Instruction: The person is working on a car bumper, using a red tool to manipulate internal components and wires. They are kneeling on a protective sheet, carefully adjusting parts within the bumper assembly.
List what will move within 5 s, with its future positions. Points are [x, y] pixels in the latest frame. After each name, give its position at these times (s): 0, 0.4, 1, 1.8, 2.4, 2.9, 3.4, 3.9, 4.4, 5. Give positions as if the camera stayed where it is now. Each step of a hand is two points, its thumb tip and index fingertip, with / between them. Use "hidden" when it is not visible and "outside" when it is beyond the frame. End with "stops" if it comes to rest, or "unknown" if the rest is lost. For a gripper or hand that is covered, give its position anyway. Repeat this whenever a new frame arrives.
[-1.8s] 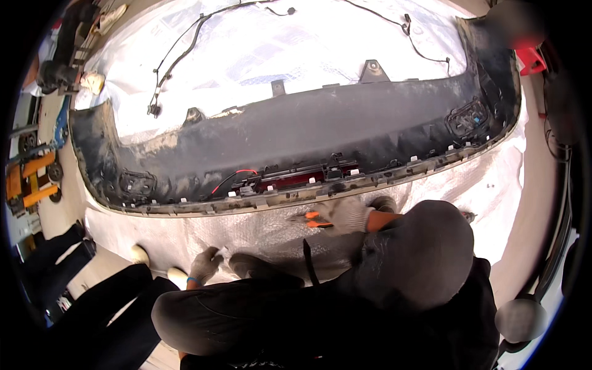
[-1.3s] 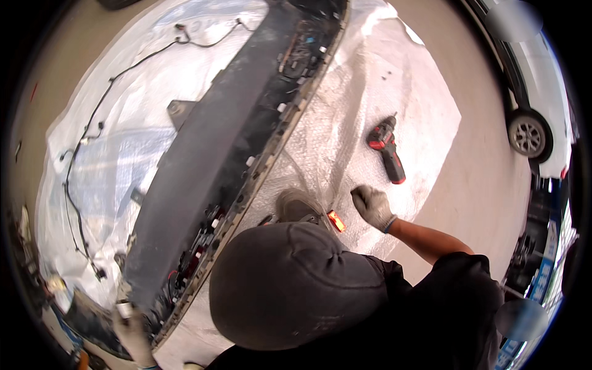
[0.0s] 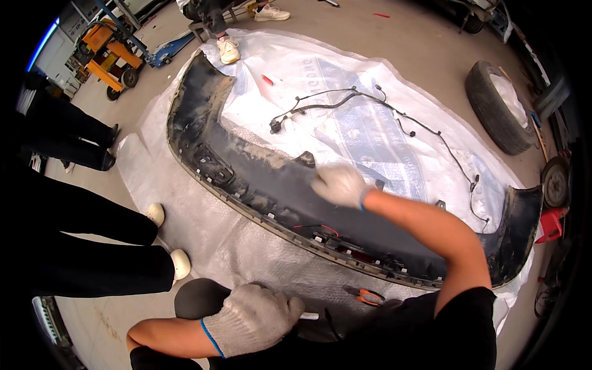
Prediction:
orange-handled pliers: [366, 296] [366, 296] [366, 296] [366, 296] [366, 296] [366, 296] hidden hidden hidden [375, 338]
small silver-white tube: [308, 316] [335, 308] [305, 287] [311, 251] [344, 231] [433, 243] [424, 239] [393, 177] [393, 179] [393, 182]
left hand: [283, 317]/[280, 309] [310, 312]/[302, 301] [296, 288]/[302, 279] [313, 257]/[307, 240] [351, 243]/[341, 236] [436, 253]/[433, 255] [427, 230]/[437, 236] [396, 163]/[400, 177] [399, 224]/[395, 220] [397, 178]/[396, 184]
right hand: [318, 183]/[328, 182] [342, 272]/[339, 264] [391, 317]/[403, 300] [416, 340]/[427, 340] [465, 326]/[467, 326] [466, 329]/[467, 328] [438, 264]/[445, 253] [464, 323]/[470, 318] [407, 336]/[412, 331] [372, 348]/[386, 345]

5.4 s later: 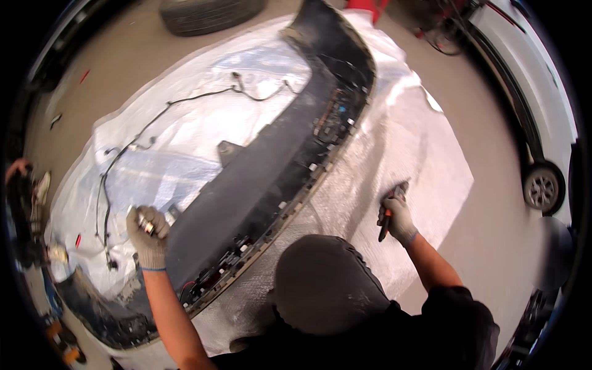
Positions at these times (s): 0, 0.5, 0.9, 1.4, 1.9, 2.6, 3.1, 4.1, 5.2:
orange-handled pliers: [385, 220] [296, 80] [237, 48] stops
red and black cordless drill: [398, 192] [398, 192] [398, 192] [403, 204] [394, 247] [452, 183] hidden hidden [486, 35]
small silver-white tube: [141, 220] [108, 332] outside outside outside outside hidden hidden hidden
left hand: [134, 207]/[146, 221] [114, 333]/[125, 336] outside outside [109, 337]/[128, 349] [185, 366]/outside unknown
right hand: [386, 200]/[381, 202] [291, 85]/[285, 90] [406, 168]/[418, 157] [391, 215]/[405, 198] [380, 254]/[392, 249] [443, 206]/[437, 183] unknown

